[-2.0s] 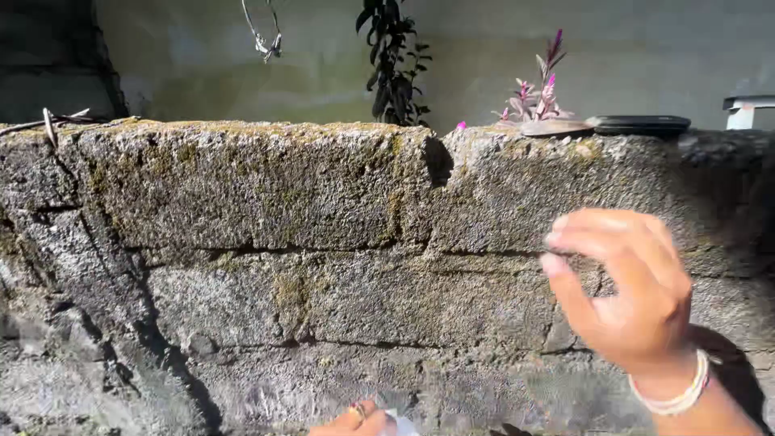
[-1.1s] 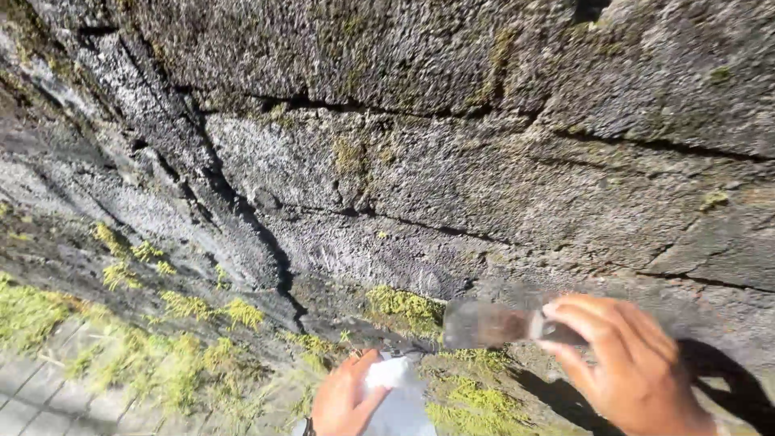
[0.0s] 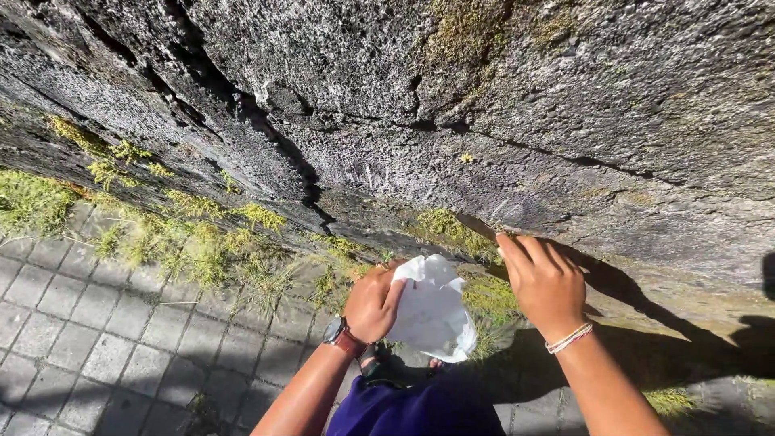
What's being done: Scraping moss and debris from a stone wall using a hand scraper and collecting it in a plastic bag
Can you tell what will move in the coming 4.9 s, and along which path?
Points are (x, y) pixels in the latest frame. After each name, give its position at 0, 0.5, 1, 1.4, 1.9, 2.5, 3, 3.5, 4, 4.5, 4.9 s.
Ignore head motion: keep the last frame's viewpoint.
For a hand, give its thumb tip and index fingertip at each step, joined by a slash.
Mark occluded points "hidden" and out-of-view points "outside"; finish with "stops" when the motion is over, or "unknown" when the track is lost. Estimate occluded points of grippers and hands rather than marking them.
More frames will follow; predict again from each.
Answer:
metal scraper with black handle: (490, 236) (484, 255) (454, 260) (462, 290) (451, 306) (476, 300) (361, 303) (337, 301) (324, 306) stops
white plastic bag: (431, 309) (429, 306) (422, 286) (407, 297) (412, 293) (413, 327) (431, 310) (400, 331) (385, 333) (382, 327) (383, 335)
left hand: (408, 270)/(407, 290) (399, 281)/(395, 288) (381, 268)/(384, 287) (345, 278)/(360, 281) (354, 322)/(360, 312) (367, 308)/(375, 304) (386, 313)/(367, 312) (349, 310)/(362, 312) (333, 315)/(348, 317) (337, 313)/(350, 316) (333, 316)/(339, 328)
right hand: (505, 254)/(499, 238) (497, 270)/(493, 257) (449, 265)/(461, 245) (441, 308)/(482, 284) (451, 321)/(456, 307) (468, 310)/(480, 308) (378, 317)/(375, 303) (409, 271)/(401, 277) (401, 267)/(403, 267) (411, 260)/(405, 267) (442, 311)/(440, 312)

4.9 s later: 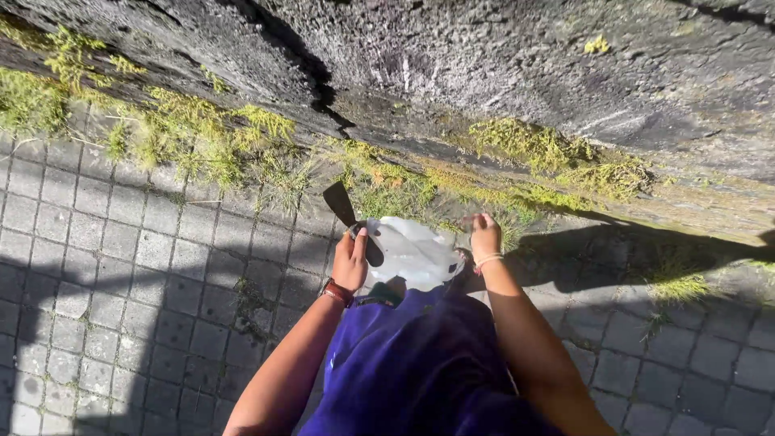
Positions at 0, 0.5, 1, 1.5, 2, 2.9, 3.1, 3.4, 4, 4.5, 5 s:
metal scraper with black handle: (351, 223) (377, 212) (436, 227) (446, 223) (456, 226) (463, 240) (465, 241) (455, 230) (458, 241) (440, 243) (442, 225)
white plastic bag: (413, 252) (449, 230) (503, 263) (505, 236) (526, 262) (529, 266) (540, 265) (547, 270) (536, 297) (516, 290) (510, 282)
thin weed stem: hidden hidden hidden (497, 279) (476, 263) hidden hidden hidden hidden hidden (500, 270)
left hand: (359, 233)/(366, 244) (393, 224)/(388, 222) (463, 248)/(447, 245) (461, 245)/(452, 245) (475, 251)/(470, 245) (477, 253)/(475, 251) (475, 256)/(471, 257) (475, 245)/(468, 247) (479, 256)/(473, 260) (468, 252)/(461, 261) (466, 236)/(462, 236)
right hand: (476, 220)/(473, 220) (498, 207)/(488, 211) (507, 216)/(496, 214) (487, 262)/(480, 242) (475, 244)/(478, 231) (498, 243)/(495, 250) (493, 241)/(491, 251) (492, 236)/(490, 238) (482, 248)/(476, 242) (562, 250)/(547, 256) (536, 269)/(527, 272)

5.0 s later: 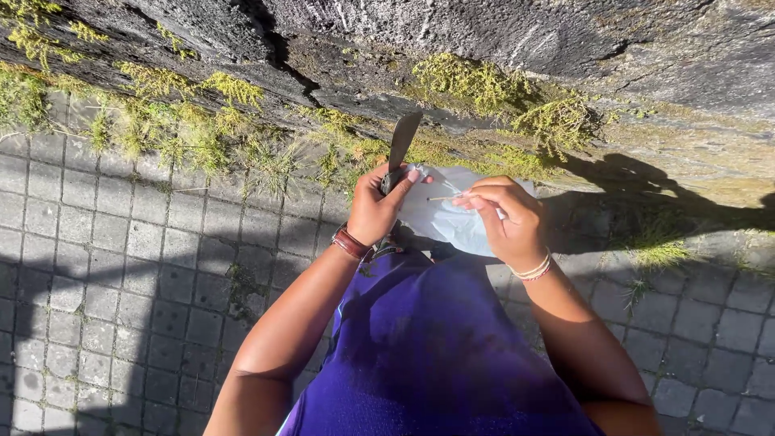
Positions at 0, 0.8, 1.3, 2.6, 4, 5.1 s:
metal scraper with black handle: (395, 165) (393, 160) (398, 157) (413, 188) (395, 173) (394, 171)
white plastic bag: (458, 212) (466, 186) (488, 175) (475, 233) (475, 188) (464, 186)
thin weed stem: (444, 197) (425, 215) (416, 223) hidden hidden (473, 182)
left hand: (417, 173)/(414, 175) (415, 167)/(411, 166) (425, 160)/(419, 156) (442, 189)/(436, 190) (422, 173)/(420, 170) (418, 169)/(430, 164)
right hand: (476, 193)/(469, 198) (457, 206)/(455, 194) (419, 224)/(418, 224) (459, 188)/(453, 187) (465, 204)/(455, 198) (487, 204)/(488, 188)

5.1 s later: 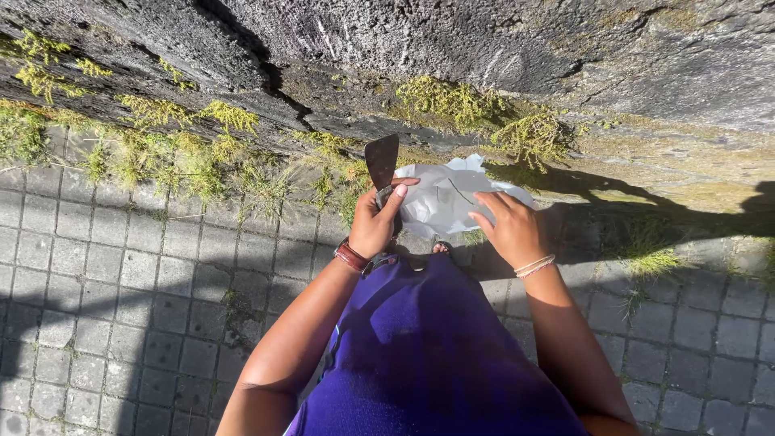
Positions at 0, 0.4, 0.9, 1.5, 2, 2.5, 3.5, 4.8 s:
metal scraper with black handle: (384, 184) (394, 178) (390, 164) (501, 88) (498, 51) (485, 56) (491, 46) (494, 37)
white plastic bag: (451, 197) (469, 182) (458, 194) (439, 184) (410, 107) (402, 100) (397, 96) (404, 94)
thin weed stem: (460, 194) (452, 190) (440, 185) (416, 174) (423, 121) (398, 106) (387, 95) (388, 97)
left hand: (406, 182)/(418, 176) (409, 189)/(402, 200) (391, 177)/(376, 195) (374, 126)/(396, 126) (342, 72)/(355, 60) (337, 51)/(352, 42) (338, 39)/(353, 30) (339, 38)/(354, 29)
right hand: (474, 214)/(474, 199) (412, 210)/(417, 180) (398, 187)/(392, 176) (497, 103)/(507, 100) (509, 56)/(518, 56) (495, 64)/(499, 62) (508, 45)/(501, 64) (515, 28)/(508, 54)

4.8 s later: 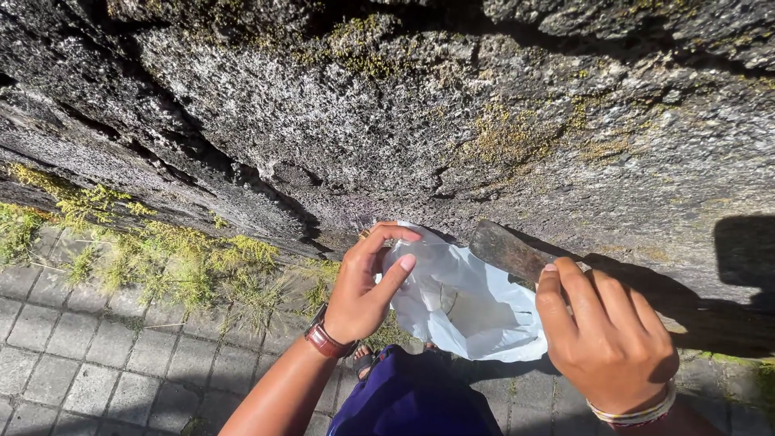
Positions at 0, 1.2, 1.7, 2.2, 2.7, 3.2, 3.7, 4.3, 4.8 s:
metal scraper with black handle: (538, 270) (524, 272) (528, 273) (529, 273) (528, 278) (514, 281) (503, 279) (509, 295) (531, 338)
white plastic bag: (463, 299) (453, 297) (458, 297) (455, 296) (455, 295) (447, 293) (447, 296) (455, 297) (452, 319)
left hand: (412, 255)/(419, 242) (409, 252)/(418, 239) (413, 253)/(419, 241) (411, 254)/(419, 242) (412, 253)/(418, 241) (411, 252)/(418, 239) (412, 251)/(419, 240) (411, 252)/(417, 240) (404, 320)/(414, 309)
right hand: (556, 270)/(549, 282) (542, 274)/(543, 291) (551, 273)/(545, 287) (548, 280)/(547, 287) (547, 289)/(545, 300) (511, 290)/(526, 318) (515, 285)/(526, 315) (522, 304)/(537, 326) (517, 341)/(538, 340)

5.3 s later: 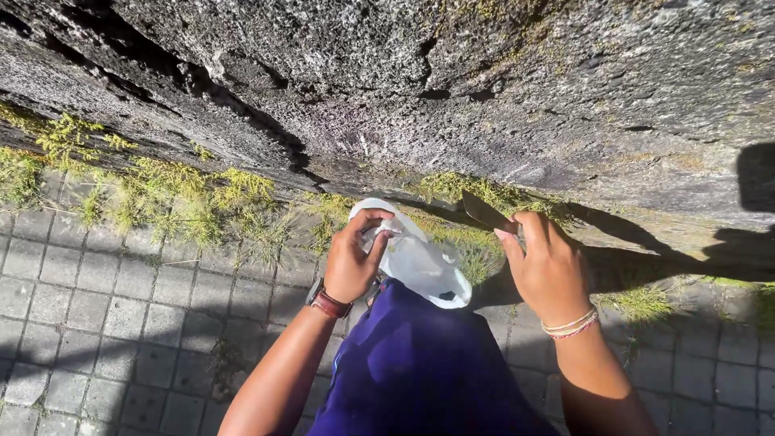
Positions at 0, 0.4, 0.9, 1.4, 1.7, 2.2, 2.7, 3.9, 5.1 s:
metal scraper with black handle: (506, 225) (462, 225) (453, 219) (454, 217) (450, 208) stops
white plastic bag: (418, 257) (431, 250) stops
right hand: (504, 236)/(515, 220) (461, 210)/(467, 187) (454, 195)/(458, 175) (453, 190)/(457, 176) (447, 180)/(452, 172) stops

